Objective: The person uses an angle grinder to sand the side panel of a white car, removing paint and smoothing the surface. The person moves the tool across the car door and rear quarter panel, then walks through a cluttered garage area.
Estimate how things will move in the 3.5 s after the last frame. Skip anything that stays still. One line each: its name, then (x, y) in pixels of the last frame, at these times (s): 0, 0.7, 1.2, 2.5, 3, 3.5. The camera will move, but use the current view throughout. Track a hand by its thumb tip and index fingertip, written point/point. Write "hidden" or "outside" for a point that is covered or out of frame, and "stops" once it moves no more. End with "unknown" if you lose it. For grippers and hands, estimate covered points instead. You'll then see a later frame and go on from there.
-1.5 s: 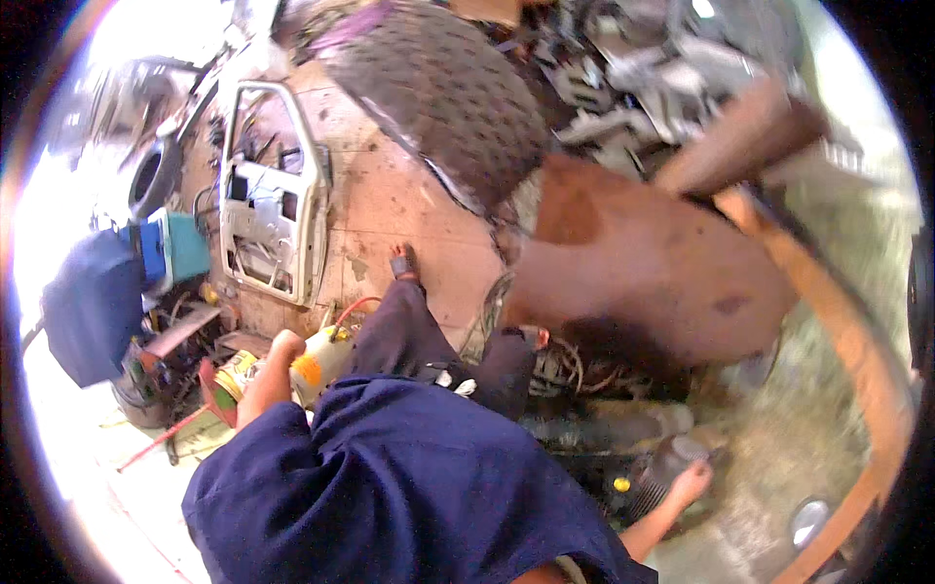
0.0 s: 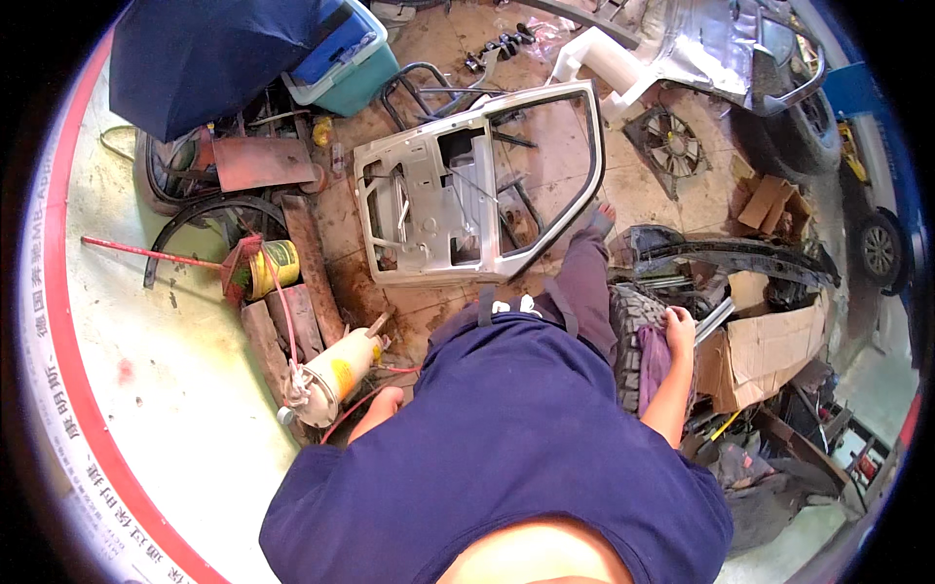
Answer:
left hand: (394, 385)/(399, 386) (460, 288)/(460, 297) (503, 280)/(507, 283) outside/(558, 0) outside unknown
right hand: (664, 308)/(663, 306) (701, 268)/(695, 272) (742, 278)/(738, 283) (740, 176)/(737, 179) (740, 77)/(738, 77) unknown

